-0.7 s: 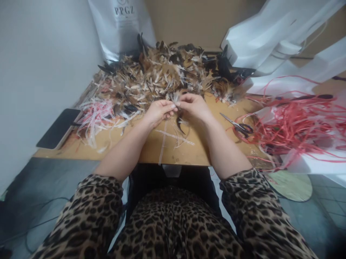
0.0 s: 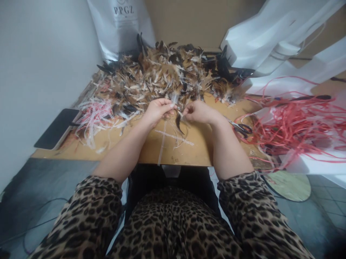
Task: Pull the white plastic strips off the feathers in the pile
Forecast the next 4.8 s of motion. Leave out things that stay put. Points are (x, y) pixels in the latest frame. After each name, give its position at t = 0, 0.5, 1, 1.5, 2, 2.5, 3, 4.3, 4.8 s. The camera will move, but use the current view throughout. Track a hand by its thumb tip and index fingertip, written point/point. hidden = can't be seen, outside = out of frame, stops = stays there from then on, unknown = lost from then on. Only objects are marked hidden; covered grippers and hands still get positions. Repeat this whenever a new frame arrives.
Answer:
wispy brown feather: (181, 115) (176, 124) (173, 111) hidden hidden hidden hidden hidden hidden
right hand: (186, 119)/(185, 119) (180, 116)/(182, 114) (172, 108)/(171, 106) (176, 98)/(181, 102) (173, 101)/(178, 104) (176, 99)/(180, 102) (174, 102)/(178, 103) (175, 104)/(178, 104) (175, 100)/(180, 103)

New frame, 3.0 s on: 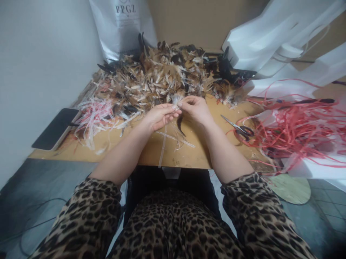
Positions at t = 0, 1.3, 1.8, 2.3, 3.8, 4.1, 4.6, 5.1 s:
small bunch of brown and white feathers: (176, 99) (175, 99) (176, 98) (176, 98) (171, 95) (172, 95) (169, 93) (169, 94)
left hand: (177, 108)/(178, 108) (177, 110)/(176, 108) (179, 108)/(177, 108) (179, 108)/(176, 108) (175, 105)/(175, 104) (175, 105)/(175, 104) (172, 102)/(171, 102) (173, 102)/(172, 102)
right hand: (176, 104)/(180, 105) (177, 106)/(180, 105) (177, 102)/(182, 104) (176, 102)/(179, 104) (174, 108)/(175, 105) (177, 106)/(178, 105) (188, 116)/(186, 115) (185, 116)/(178, 114)

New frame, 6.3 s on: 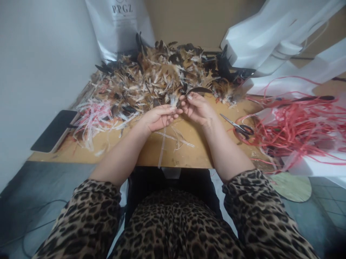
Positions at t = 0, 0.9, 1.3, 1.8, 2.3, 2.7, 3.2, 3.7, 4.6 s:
small bunch of brown and white feathers: (174, 100) (170, 96) (173, 98) (173, 97) (166, 93) stops
long curved black feather: (198, 90) (178, 95) (180, 92) (181, 89) hidden hidden hidden hidden hidden
small brown feather: hidden hidden hidden hidden hidden hidden (185, 106) (186, 100) (175, 99)
left hand: (176, 110)/(178, 108) (174, 104)/(174, 105) (176, 107)/(176, 108) (177, 106)/(176, 108) (171, 99)/(168, 102) (172, 100)/(169, 102) (171, 98)/(170, 101) (171, 100)/(169, 101) (172, 102)/(171, 101)
right hand: (184, 96)/(189, 98) (178, 98)/(183, 102) (174, 100)/(180, 105) (176, 99)/(179, 102) (185, 108)/(187, 111) (187, 110)/(185, 112) (187, 110)/(184, 112) (188, 100)/(189, 101) (176, 102)/(179, 104)

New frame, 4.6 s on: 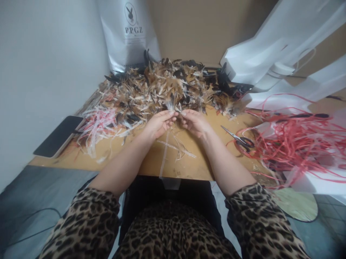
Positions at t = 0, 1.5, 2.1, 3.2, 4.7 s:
small bunch of brown and white feathers: (171, 104) (176, 108) stops
left hand: (175, 113)/(175, 112) (179, 118)/(180, 117) (181, 119)/(179, 120) stops

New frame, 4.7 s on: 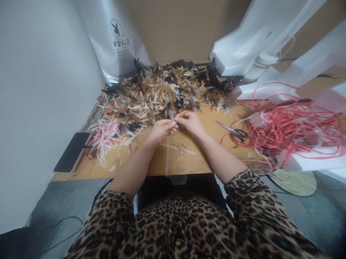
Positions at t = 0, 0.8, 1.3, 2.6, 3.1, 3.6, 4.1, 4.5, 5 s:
short dark feather: hidden (187, 103) (186, 103) (184, 109) (167, 101) hidden hidden hidden hidden
right hand: (173, 119)/(176, 119) (186, 107)/(190, 111) (188, 106)/(188, 109) (188, 105)/(192, 110) (161, 108)/(168, 114) (156, 103)/(157, 100) (173, 117)/(175, 118) (174, 118)/(178, 119) (173, 120)/(177, 120)

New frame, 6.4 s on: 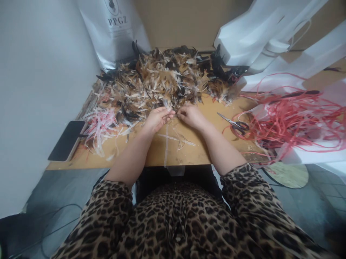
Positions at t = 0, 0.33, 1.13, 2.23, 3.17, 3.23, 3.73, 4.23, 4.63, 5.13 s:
small brown feather: hidden hidden hidden hidden (188, 97) (187, 97) (176, 105) hidden hidden hidden
right hand: (180, 114)/(178, 116) (184, 107)/(181, 108) (177, 105)/(181, 108) (176, 109)/(180, 111) (188, 95)/(189, 96) (190, 94)/(190, 95) (177, 107)/(177, 107) (176, 106)/(178, 108) (177, 105)/(179, 108) (174, 107)/(177, 108)

